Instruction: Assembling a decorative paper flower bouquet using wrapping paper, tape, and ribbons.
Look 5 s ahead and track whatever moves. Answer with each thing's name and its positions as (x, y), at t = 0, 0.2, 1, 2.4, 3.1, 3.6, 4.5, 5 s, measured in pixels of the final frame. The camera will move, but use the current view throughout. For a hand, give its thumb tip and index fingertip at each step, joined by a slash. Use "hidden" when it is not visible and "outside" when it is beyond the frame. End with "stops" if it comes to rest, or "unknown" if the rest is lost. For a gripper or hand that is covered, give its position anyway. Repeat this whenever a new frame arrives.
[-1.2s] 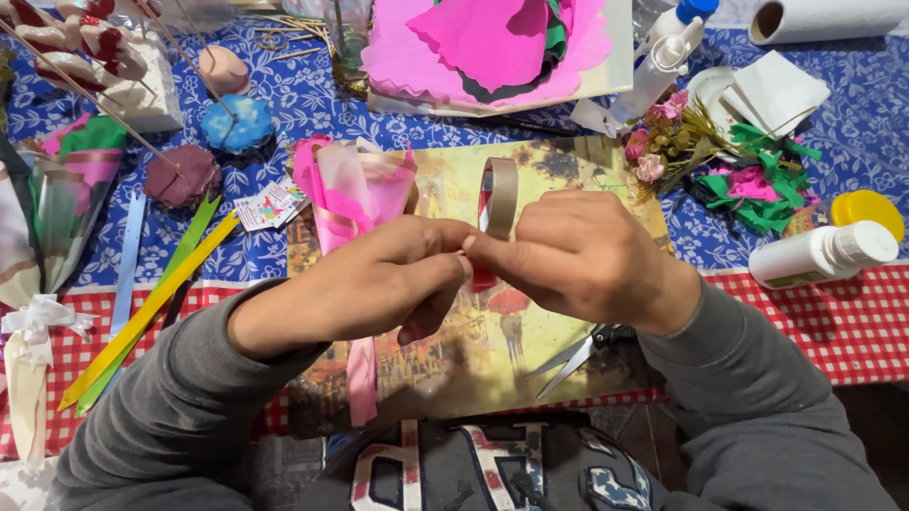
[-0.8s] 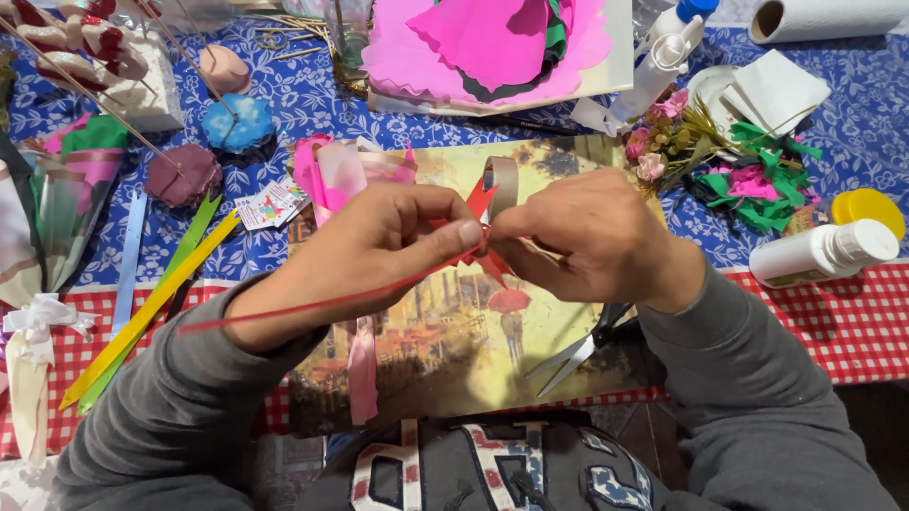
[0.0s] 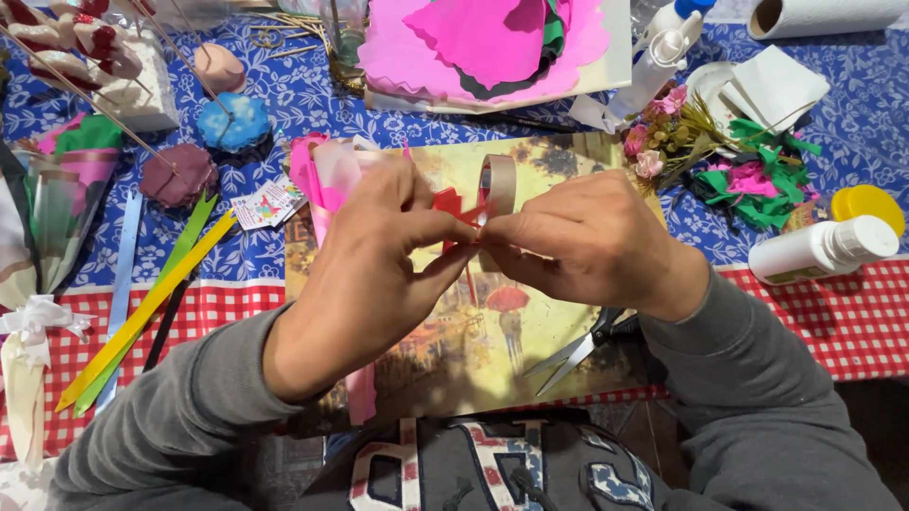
red ribbon bow: (462, 220) (464, 213) (483, 241) (496, 223) (463, 216) (471, 218) (487, 213) (479, 217)
left hand: (468, 256)/(465, 232) (469, 246)/(470, 231) (474, 242)/(485, 220) (389, 181)/(367, 194) (438, 206)/(423, 226) (469, 222)/(468, 240) (436, 253)/(487, 225) (447, 250)/(476, 231)
right hand: (487, 257)/(493, 231) (487, 257)/(490, 233) (509, 234)/(510, 218) (548, 225)/(557, 210) (509, 216)/(516, 202) (493, 292)/(481, 251) (481, 243)/(478, 209) (492, 255)/(465, 230)

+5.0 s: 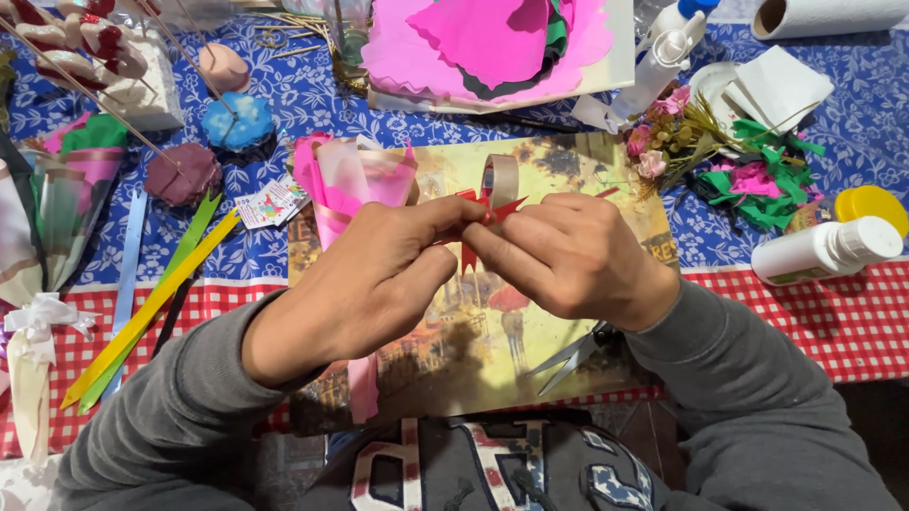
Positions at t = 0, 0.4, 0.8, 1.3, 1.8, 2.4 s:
red ribbon bow: (480, 217) (456, 269) (461, 250) (471, 203) (443, 172) (454, 177)
left hand: (447, 250)/(477, 231) (470, 238)/(471, 248) (462, 264)/(460, 253) (452, 236)/(477, 202) (406, 169)/(418, 130) (369, 145)/(311, 180)
right hand: (493, 255)/(466, 230) (507, 253)/(487, 238) (495, 256)/(488, 231) (486, 239)/(499, 210) (493, 212)/(494, 190) (501, 216)/(518, 216)

